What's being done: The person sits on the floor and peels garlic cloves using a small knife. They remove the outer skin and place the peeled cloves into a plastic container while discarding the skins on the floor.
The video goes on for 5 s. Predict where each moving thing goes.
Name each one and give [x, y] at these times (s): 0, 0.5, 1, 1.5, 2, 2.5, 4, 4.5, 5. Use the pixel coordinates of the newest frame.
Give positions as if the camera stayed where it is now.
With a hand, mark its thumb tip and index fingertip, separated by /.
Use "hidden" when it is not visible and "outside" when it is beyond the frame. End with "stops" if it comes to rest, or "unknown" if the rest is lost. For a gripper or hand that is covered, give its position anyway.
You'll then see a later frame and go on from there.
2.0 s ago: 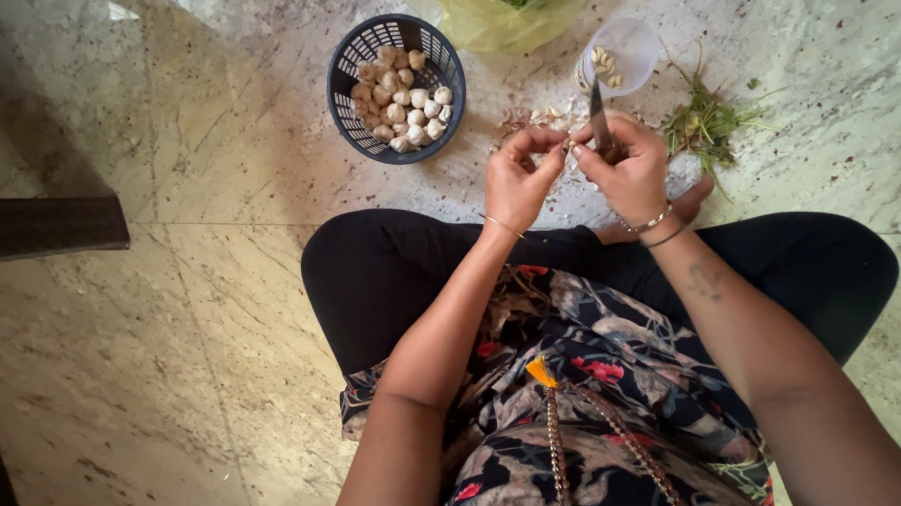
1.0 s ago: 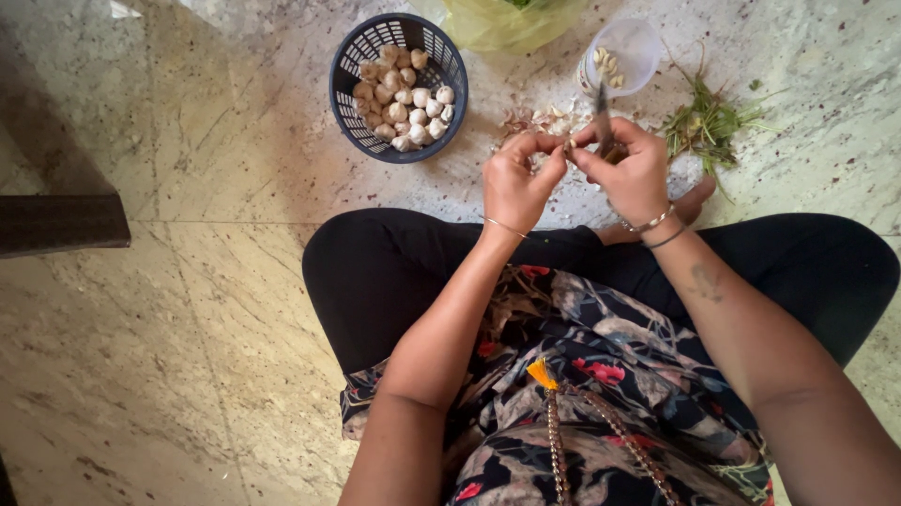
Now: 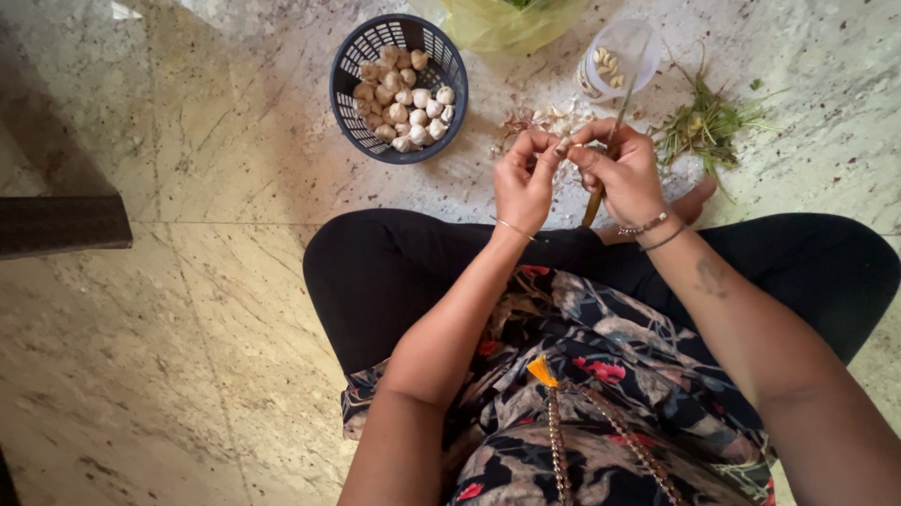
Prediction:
small knife with yellowish handle: [614, 138] [616, 138] [621, 137] [625, 131] [630, 128] [687, 91] [576, 124] [569, 145] [573, 154]
garlic clove: [566, 146] [579, 148] [577, 142] [574, 143] [585, 138] [648, 75] hidden hidden hidden
garlic clove: hidden hidden hidden hidden hidden hidden [560, 145] [561, 155] [564, 163]
left hand: [559, 148]/[559, 149] [550, 140]/[552, 149] [568, 151]/[569, 133] [568, 150]/[564, 140] [557, 147]/[554, 138] [538, 144]/[540, 135] [547, 145]/[555, 135] [552, 151]/[557, 152] [561, 158]/[560, 158]
right hand: [575, 151]/[580, 143] [587, 149]/[582, 139] [586, 145]/[592, 135] [584, 147]/[586, 138] [594, 139]/[600, 131] [657, 73]/[658, 60] [572, 155]/[570, 92] [565, 166]/[551, 122] [569, 173]/[556, 134]

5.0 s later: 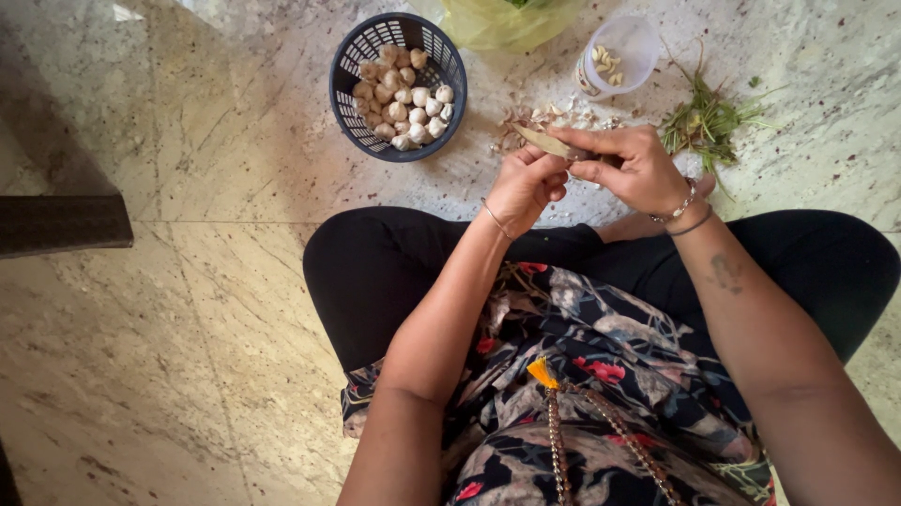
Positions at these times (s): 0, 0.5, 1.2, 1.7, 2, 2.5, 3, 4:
small knife with yellowish handle: [574, 152] [579, 149] [610, 134] [632, 130] [623, 138] [616, 140] [612, 141] [615, 128]
garlic clove: [565, 162] [561, 152] [562, 132] [582, 140] [580, 143] [581, 142] [578, 143] [572, 141]
left hand: [562, 156]/[561, 156] [560, 150]/[562, 147] [549, 142]/[551, 137] [569, 148]/[573, 136] [569, 148]/[574, 137] [567, 151]/[570, 139] [565, 150]/[570, 138] [565, 150]/[565, 143]
right hand: [570, 171]/[557, 132] [574, 155]/[559, 127] [592, 156]/[591, 151] [588, 143]/[598, 133] [588, 143]/[596, 130] [586, 145]/[594, 130] [588, 146]/[594, 134] [583, 146]/[581, 131]

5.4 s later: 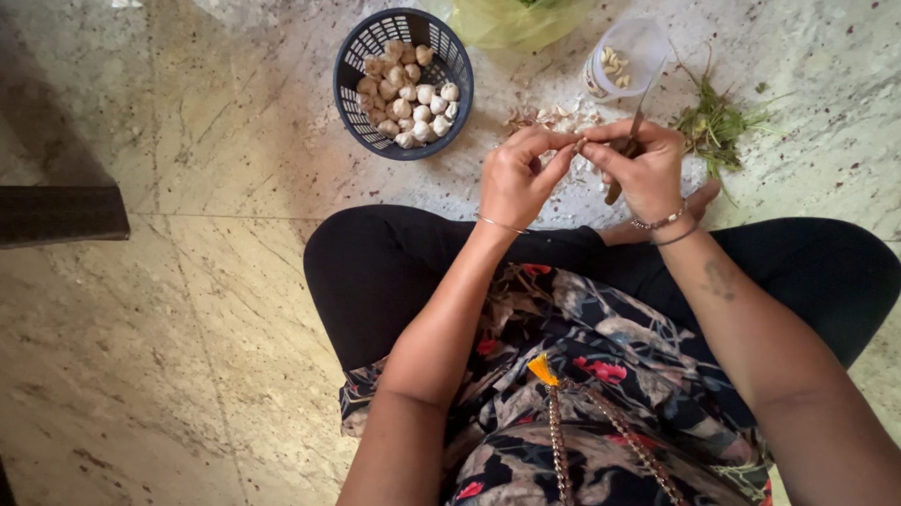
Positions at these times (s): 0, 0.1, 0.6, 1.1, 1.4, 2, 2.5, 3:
small knife with yellowish handle: [632, 135] [632, 135] [627, 133] [627, 139] [630, 141] [618, 138] [609, 153] [620, 142]
left hand: [571, 150]/[575, 135] [572, 149]/[574, 136] [569, 148]/[572, 136] [569, 149]/[566, 140] [560, 140]/[566, 131] [559, 144]/[559, 142] [558, 143]/[558, 142] [544, 131]/[541, 141]

